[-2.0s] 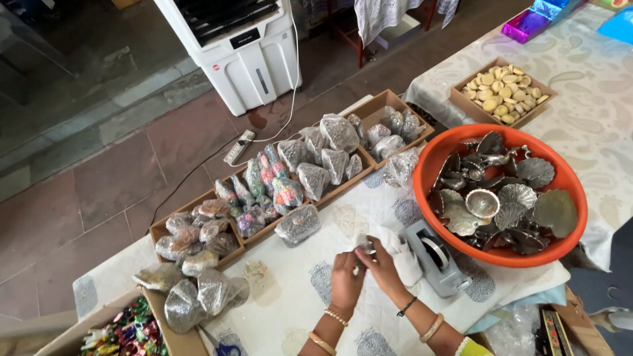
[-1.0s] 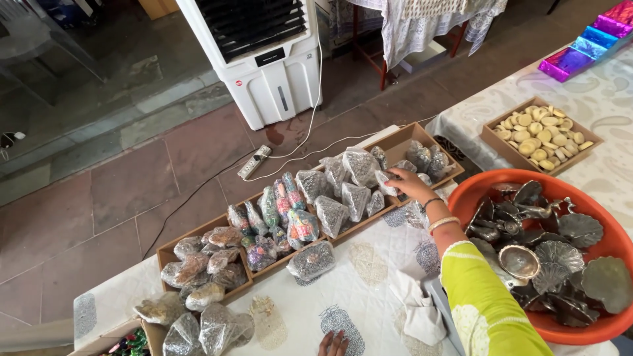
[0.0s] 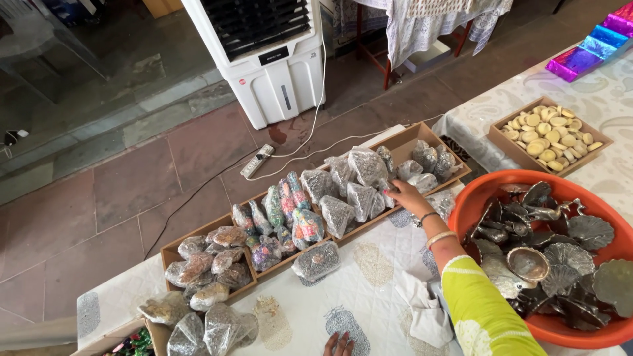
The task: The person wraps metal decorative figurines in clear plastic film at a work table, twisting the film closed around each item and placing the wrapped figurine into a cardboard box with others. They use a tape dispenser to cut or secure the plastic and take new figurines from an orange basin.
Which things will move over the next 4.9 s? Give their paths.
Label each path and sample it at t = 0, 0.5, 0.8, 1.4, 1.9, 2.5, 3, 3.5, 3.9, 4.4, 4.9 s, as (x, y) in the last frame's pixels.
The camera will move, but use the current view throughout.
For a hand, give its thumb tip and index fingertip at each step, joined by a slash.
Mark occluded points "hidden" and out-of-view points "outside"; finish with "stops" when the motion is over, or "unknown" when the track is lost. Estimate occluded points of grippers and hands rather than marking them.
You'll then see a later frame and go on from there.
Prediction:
small plastic-wrapped figurine: (388, 193) (389, 194) (390, 195) (395, 207) stops
left hand: (352, 345)/(352, 338) (359, 352)/(351, 337) (359, 354)/(354, 336) (358, 355)/(354, 335) (354, 353)/(350, 333) (351, 354)/(347, 335) (345, 355)/(341, 334) outside/(344, 339) outside outside outside
right hand: (383, 192)/(388, 186) (391, 187)/(395, 180) (383, 188)/(390, 183) (404, 195)/(403, 189) outside outside outside outside outside outside outside/(396, 355)

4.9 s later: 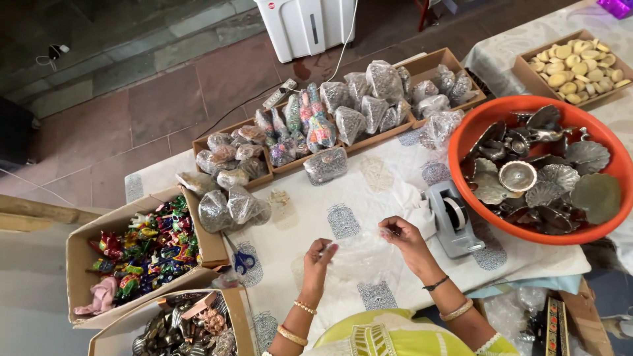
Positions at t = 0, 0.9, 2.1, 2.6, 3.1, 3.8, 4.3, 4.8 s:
clear plastic film sheet: (360, 259) (338, 246) (343, 245) (351, 243) (346, 251) (355, 251) (345, 244) (343, 251)
left hand: (335, 247)/(334, 246) (306, 236)/(304, 231) (318, 224)/(323, 231) (339, 236)/(333, 236) (341, 236)/(334, 236) (332, 244)/(326, 233) (336, 232)/(321, 214) (326, 211)/(325, 215)
right hand: (383, 235)/(381, 227) (379, 220)/(373, 209) (356, 220)/(350, 217) (366, 211)/(365, 215) (354, 226)/(349, 221) (380, 198)/(378, 203) (349, 211)/(352, 211) (353, 220)/(358, 222)

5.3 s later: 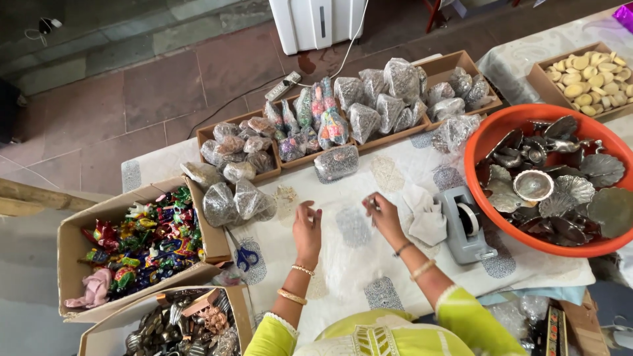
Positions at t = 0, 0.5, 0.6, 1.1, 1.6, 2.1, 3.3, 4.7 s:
clear plastic film sheet: (344, 237) (356, 232) (355, 229) (359, 226) (356, 228) (355, 230) (354, 243) (354, 238)
left hand: (321, 213)/(318, 209) (361, 262)/(359, 229) (362, 259)/(357, 225) (358, 245)/(354, 222) (358, 257)/(352, 245) (348, 253)/(346, 250) (338, 279)/(346, 276) (368, 282)/(352, 241)
right hand: (364, 202)/(365, 204) (370, 217)/(383, 206) (365, 246)/(379, 225) (390, 237)/(395, 233) (372, 255)/(371, 248) (375, 256)/(379, 251) (379, 256)/(377, 242) (383, 221)/(387, 219)

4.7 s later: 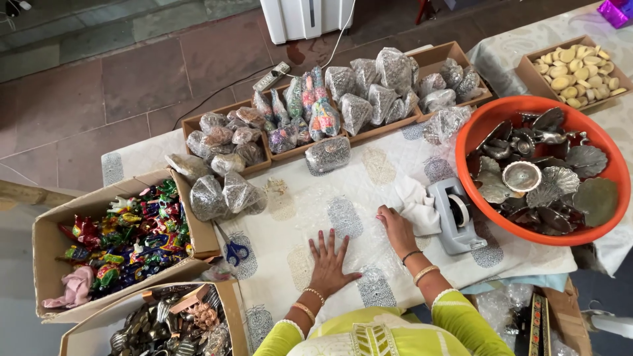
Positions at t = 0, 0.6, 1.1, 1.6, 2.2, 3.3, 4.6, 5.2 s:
left hand: (362, 276)/(346, 236) (363, 275)/(343, 235) (361, 277)/(343, 235) (360, 278)/(343, 236) (359, 279)/(343, 237) (346, 246)/(338, 227) (335, 237)/(326, 211) (335, 235)/(323, 208)
right hand: (377, 215)/(381, 214) (358, 241)/(358, 227) (387, 246)/(390, 229) (384, 222)/(386, 219) (396, 206)/(394, 201) (345, 243)/(345, 216) (381, 278)/(374, 264) (378, 273)/(380, 246)

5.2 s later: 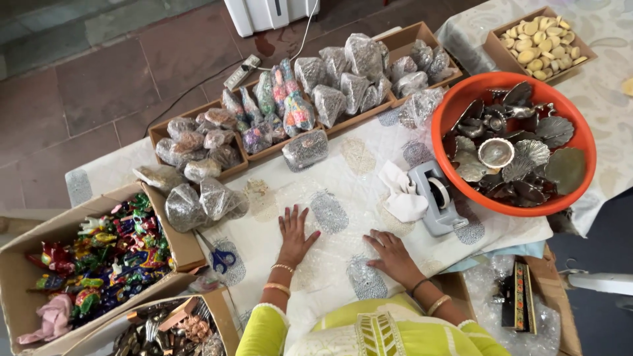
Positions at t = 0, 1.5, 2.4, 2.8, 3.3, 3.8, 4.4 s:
clear plastic film sheet: (334, 235) (324, 225) stops
metal fan-tailed figurine with round base: (496, 153) (496, 153) (511, 156) (519, 156) (523, 144) (400, 212) (333, 241)
left hand: (321, 230)/(306, 205) (341, 262)/(333, 228) (343, 262)/(335, 228) (343, 262)/(335, 228) (343, 262)/(335, 228) (341, 241)/(336, 233) (319, 232)/(321, 224)
right hand: (367, 263)/(366, 236) (419, 215)/(415, 208) (528, 150)/(523, 148) (540, 156)/(537, 153) (579, 147)/(562, 149) (428, 199)/(422, 206) (344, 245)/(338, 236)

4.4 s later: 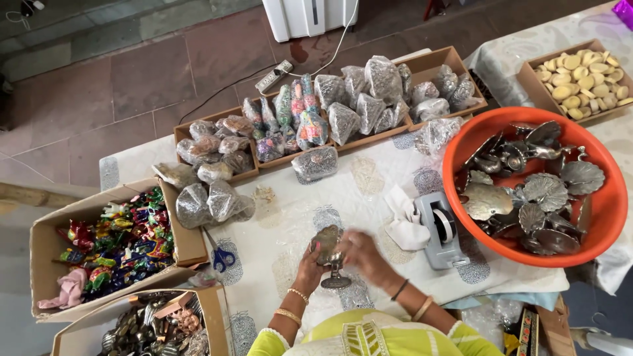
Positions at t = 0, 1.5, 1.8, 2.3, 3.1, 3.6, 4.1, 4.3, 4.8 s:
metal fan-tailed figurine with round base: (330, 254) (326, 257) (326, 262) (328, 258) (328, 260) (328, 258) (328, 255) (330, 253) (368, 221)
white wiping cloth: (405, 222) (312, 270) (326, 233) (341, 287) (343, 253) (356, 275) (388, 257) stops
left hand: (319, 243)/(323, 235) (310, 242)/(322, 243) (309, 243)/(322, 242) (306, 241)/(315, 240) (308, 240)/(321, 240) (309, 240)/(319, 238) (299, 238)/(319, 236) (299, 238)/(320, 236) (327, 258)/(318, 238)
right hand: (338, 261)/(334, 251) (305, 283)/(309, 279) (337, 238)/(333, 226) (349, 291)/(342, 280) (358, 265)/(347, 247) (385, 274)/(361, 268) (351, 264)/(351, 251) (340, 261)/(334, 256) (373, 233)/(364, 231)

